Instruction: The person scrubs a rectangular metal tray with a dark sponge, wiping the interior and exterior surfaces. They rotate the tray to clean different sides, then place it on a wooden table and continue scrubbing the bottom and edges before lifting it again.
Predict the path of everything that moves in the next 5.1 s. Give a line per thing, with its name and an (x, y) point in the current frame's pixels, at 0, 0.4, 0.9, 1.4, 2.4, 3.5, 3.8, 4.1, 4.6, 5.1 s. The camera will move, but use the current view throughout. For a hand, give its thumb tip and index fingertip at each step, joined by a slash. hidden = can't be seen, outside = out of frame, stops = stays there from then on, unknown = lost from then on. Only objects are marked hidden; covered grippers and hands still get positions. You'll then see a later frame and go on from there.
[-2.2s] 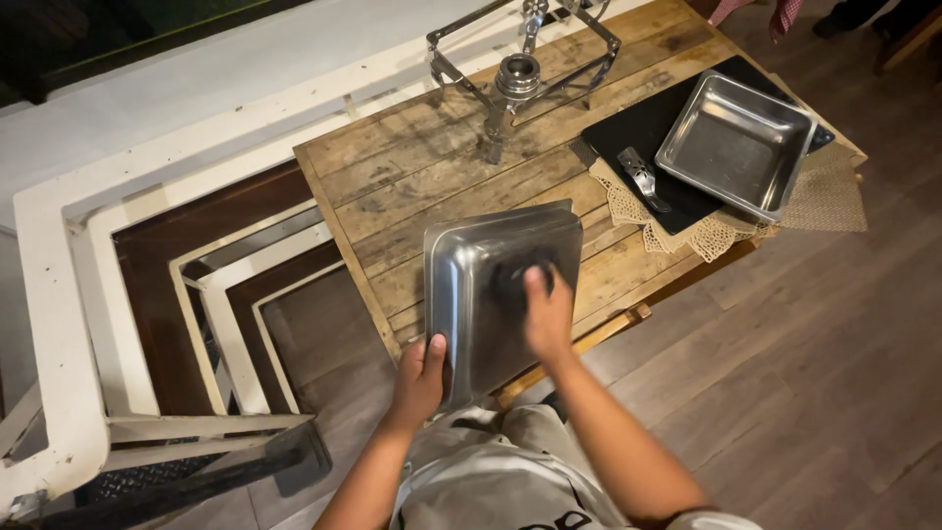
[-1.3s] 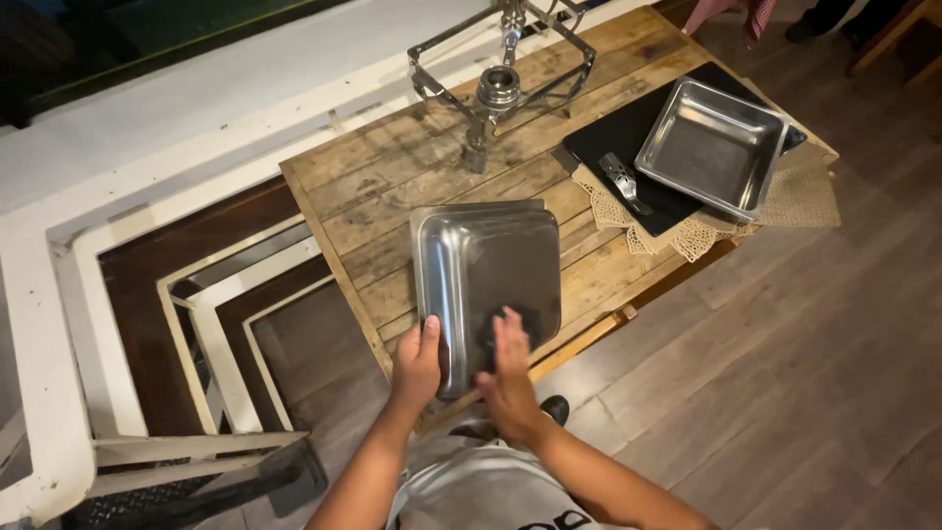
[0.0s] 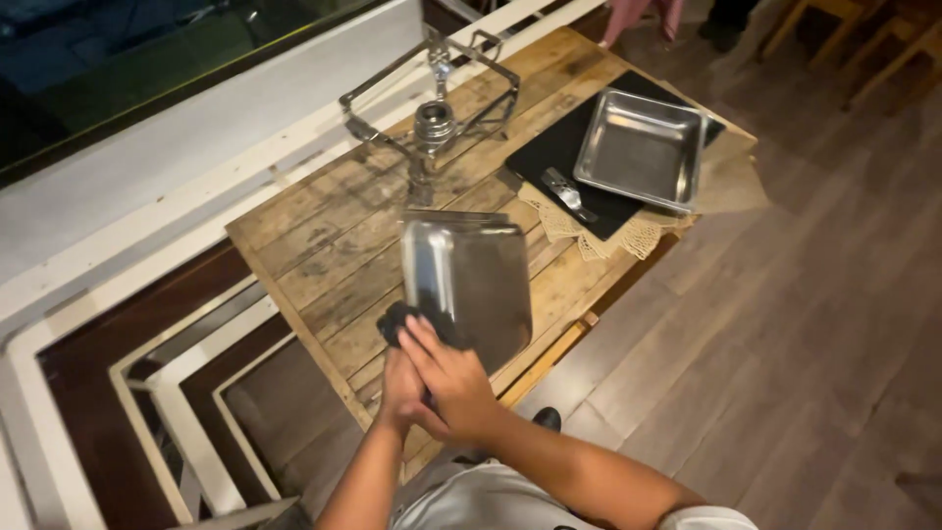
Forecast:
rectangular metal tray: (465, 294) (464, 296) (478, 317) (468, 343) (455, 324) (454, 322) (457, 320) stops
dark sponge: (408, 324) (514, 312) (594, 313) (518, 325) (489, 285) (400, 346) (477, 329) (435, 303) (397, 333) (486, 358)
left hand: (412, 338)/(428, 327) (436, 340)/(439, 338) (435, 391)/(431, 386) (415, 412)/(430, 399) (387, 349)/(341, 329) (374, 351)/(342, 334) (376, 351)/(342, 332) (378, 353)/(344, 332) (384, 347)/(355, 331) (386, 347)/(352, 328)
right hand: (402, 404)/(409, 336) (521, 330)/(517, 310) (616, 294)/(596, 288) (512, 321)/(515, 305) (460, 303)/(487, 275) (397, 385)/(387, 354) (449, 358)/(473, 324) (393, 332)/(414, 298) (364, 345)/(380, 331) (450, 402)/(485, 386)

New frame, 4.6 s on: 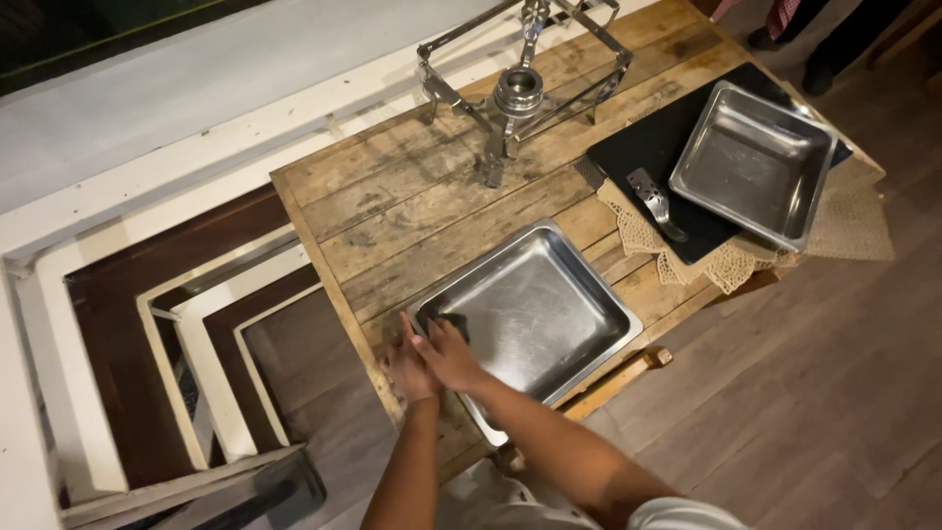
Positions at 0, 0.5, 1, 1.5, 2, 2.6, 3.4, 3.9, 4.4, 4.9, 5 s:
dark sponge: (449, 328) (543, 376) (566, 374) (535, 292) (555, 302) (498, 344) (551, 331) (495, 359) (502, 332) (561, 296) (518, 301)
left hand: (430, 336)/(402, 313) (435, 339)/(401, 313) (442, 341)/(417, 324) stops
right hand: (415, 338)/(430, 320) (499, 419)/(536, 404) (524, 400)/(559, 390) (490, 314)/(520, 279) (518, 329)/(545, 293) (505, 361)/(494, 351) (525, 338)/(540, 340) (500, 381)/(483, 353) (477, 364)/(501, 364) (548, 305)/(551, 297) (514, 312)/(514, 315)

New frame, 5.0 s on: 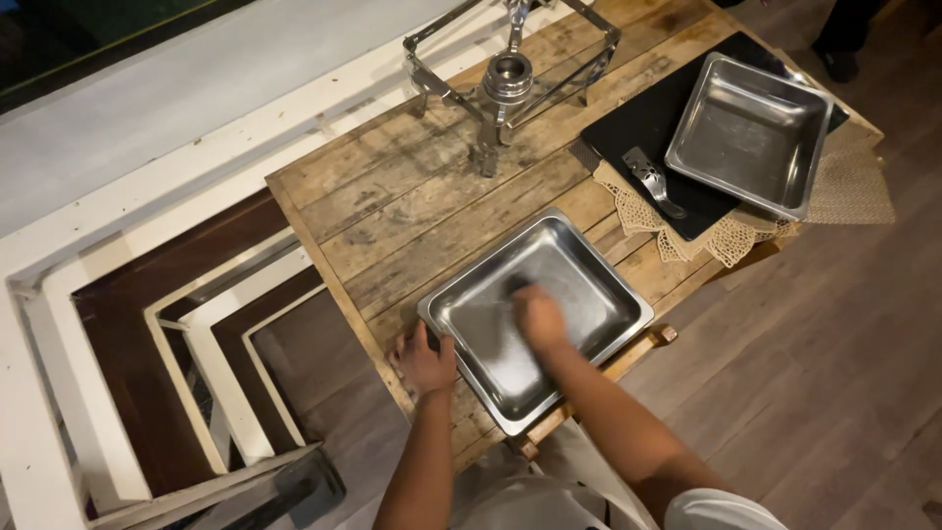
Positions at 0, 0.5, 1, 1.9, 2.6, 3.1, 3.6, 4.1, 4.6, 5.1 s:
dark sponge: (521, 290) (578, 285) (524, 358) (562, 305) (558, 301) (533, 365) (482, 346) (520, 290) (550, 312) (516, 370)
right hand: (518, 301)/(518, 305) (569, 287)/(575, 285) (535, 385)/(517, 367) (562, 316)/(559, 306) (555, 325)/(558, 317) (546, 385)/(536, 378) (483, 375)/(487, 363) (521, 307)/(512, 299) (553, 333)/(552, 324) (520, 391)/(519, 384)

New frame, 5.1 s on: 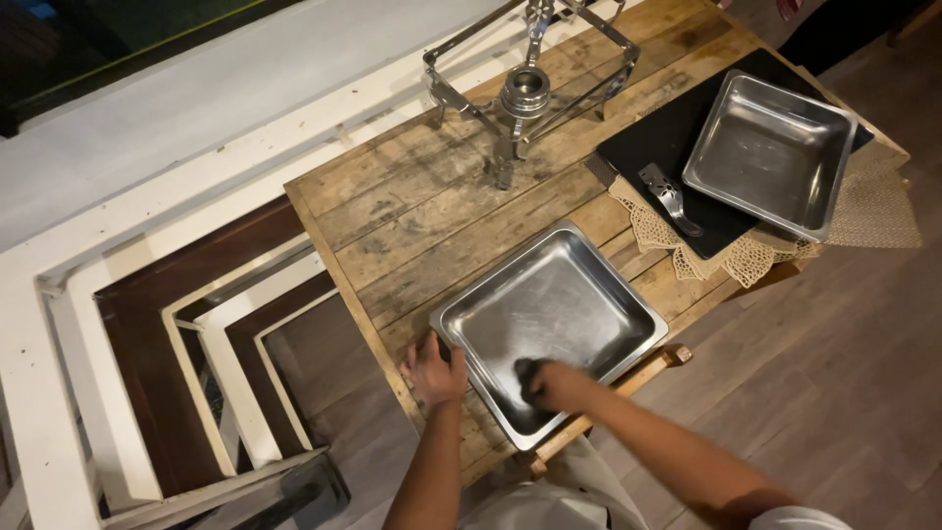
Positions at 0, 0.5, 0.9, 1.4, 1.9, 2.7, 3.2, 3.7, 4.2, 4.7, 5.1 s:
dark sponge: (531, 378) (495, 333) (580, 284) (502, 333) (504, 297) (494, 321) (536, 285) (523, 303) (516, 305) (483, 318) (496, 297)
right hand: (535, 400)/(534, 393) (502, 354)/(500, 347) (574, 306)/(570, 297) (492, 379)/(497, 344) (486, 335)/(507, 314) (503, 354)/(491, 338) (536, 309)/(526, 303) (517, 340)/(524, 322) (492, 356)/(517, 308) (480, 375)/(491, 328) (467, 319)/(492, 284)

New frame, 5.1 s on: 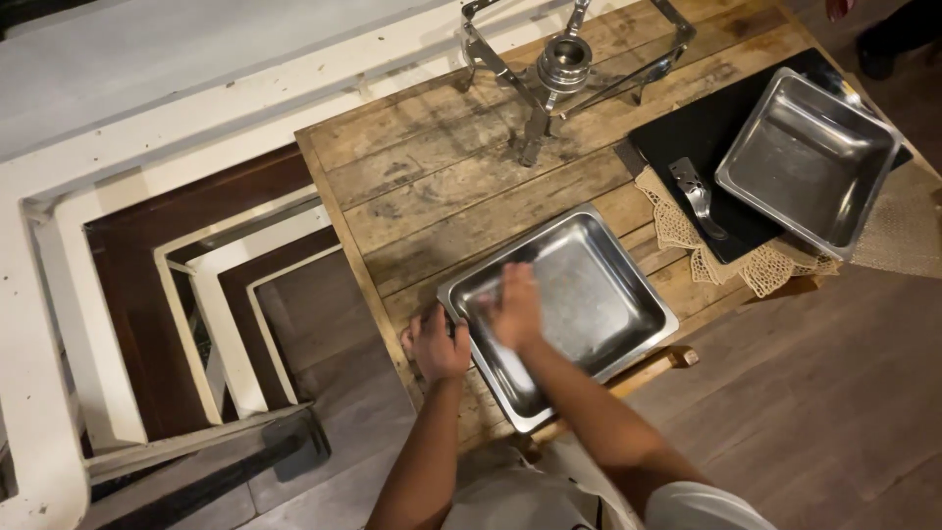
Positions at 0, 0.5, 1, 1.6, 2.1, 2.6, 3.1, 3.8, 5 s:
rectangular metal tray: (556, 317) (559, 309) (550, 312) (555, 297) (617, 271) (612, 280) (567, 306) (510, 310) (534, 305)
dark sponge: (512, 277) (495, 339) (579, 361) (647, 318) (649, 284) (646, 187) (638, 205) (633, 256) (661, 227)
left hand: (461, 321)/(440, 303) (468, 320)/(445, 302) (459, 318)/(438, 297) (520, 409)/(521, 391) (598, 344)/(575, 347) (550, 347)/(536, 363) (496, 389)/(482, 405) (384, 398)/(415, 372) (409, 377)/(446, 383)
right hand: (481, 295)/(509, 263) (481, 398)/(494, 350) (585, 384)/(585, 365) (643, 312)/(650, 307) (643, 294)/(640, 277) (641, 205)/(644, 170) (633, 231)/(640, 184) (564, 300)/(614, 234) (645, 244)/(678, 195)

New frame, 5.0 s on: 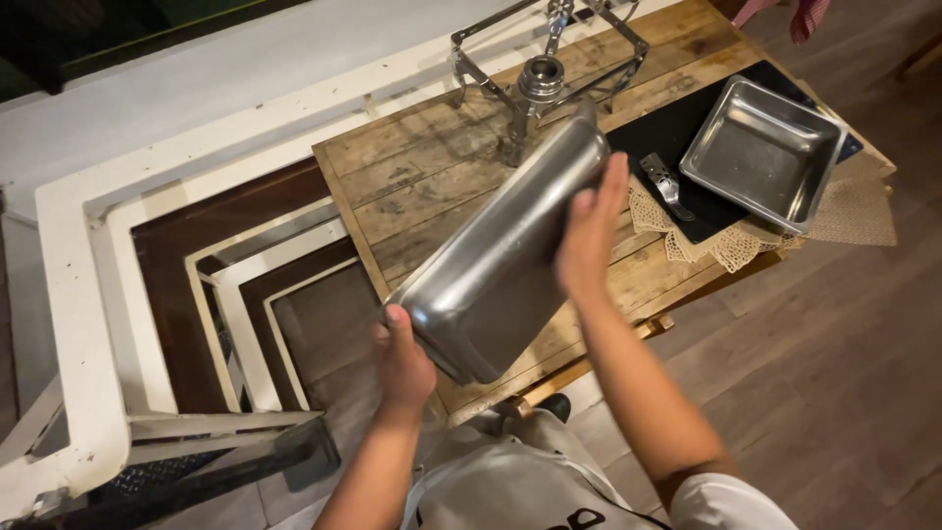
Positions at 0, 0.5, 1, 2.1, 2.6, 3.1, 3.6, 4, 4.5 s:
rectangular metal tray: (500, 250) (518, 283) (502, 231) (489, 244) (479, 238) (476, 251) (470, 244) (500, 263) (518, 286)
dark sponge: (601, 177) (620, 184) (523, 319) (542, 275) (523, 301) (528, 299) (532, 294) (522, 255) (559, 198)
left hand: (392, 308)/(427, 322) (428, 316)/(448, 332) (378, 284)/(410, 270) (367, 293)/(396, 281) (358, 301)/(388, 292) (356, 309)/(387, 285) (346, 318)/(374, 294) (389, 319)/(419, 293) (433, 322)/(452, 310)
right hand: (586, 187)/(616, 152) (588, 219)/(602, 172) (509, 347)/(491, 330) (506, 327)/(538, 268) (483, 369)/(514, 297) (506, 332)/(515, 304) (496, 349)/(535, 276) (499, 285)/(533, 226) (542, 226)/(573, 169)

